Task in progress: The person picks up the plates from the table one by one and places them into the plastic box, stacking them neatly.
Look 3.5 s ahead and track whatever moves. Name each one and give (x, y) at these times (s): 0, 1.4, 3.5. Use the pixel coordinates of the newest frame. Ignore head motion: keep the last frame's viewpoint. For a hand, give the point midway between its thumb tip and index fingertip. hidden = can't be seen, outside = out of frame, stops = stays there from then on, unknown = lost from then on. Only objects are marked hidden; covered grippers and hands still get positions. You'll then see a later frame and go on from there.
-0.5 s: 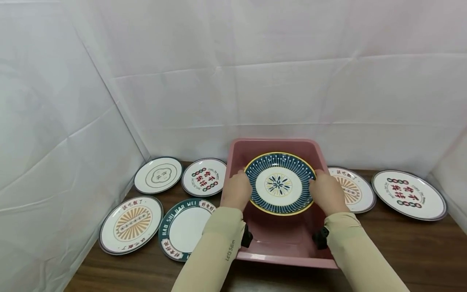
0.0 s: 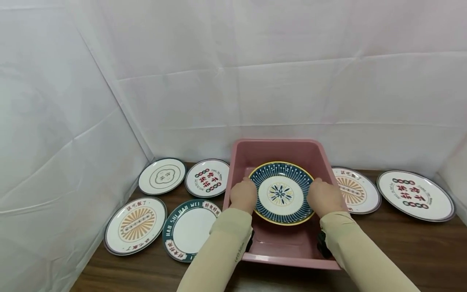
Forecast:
left hand: (248, 181) (253, 191) (219, 166)
right hand: (316, 188) (310, 198) (432, 197)

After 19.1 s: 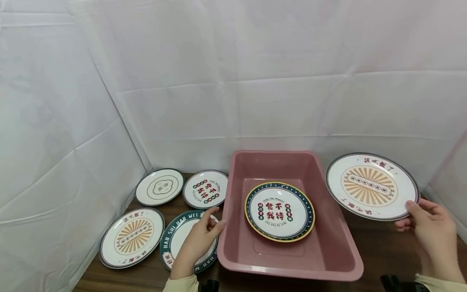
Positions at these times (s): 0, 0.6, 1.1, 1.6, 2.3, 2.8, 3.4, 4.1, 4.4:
white plate with orange sunburst: (371, 187) (313, 211) (289, 223) (283, 226) (286, 182) (284, 170) (285, 179) (279, 196) (280, 199)
left hand: (225, 210) (230, 206) (245, 208) (246, 209) (247, 170) (250, 159) (254, 171) (252, 189) (253, 190)
right hand: (404, 198) (352, 212) (327, 221) (321, 224) (324, 181) (321, 167) (315, 174) (307, 190) (310, 192)

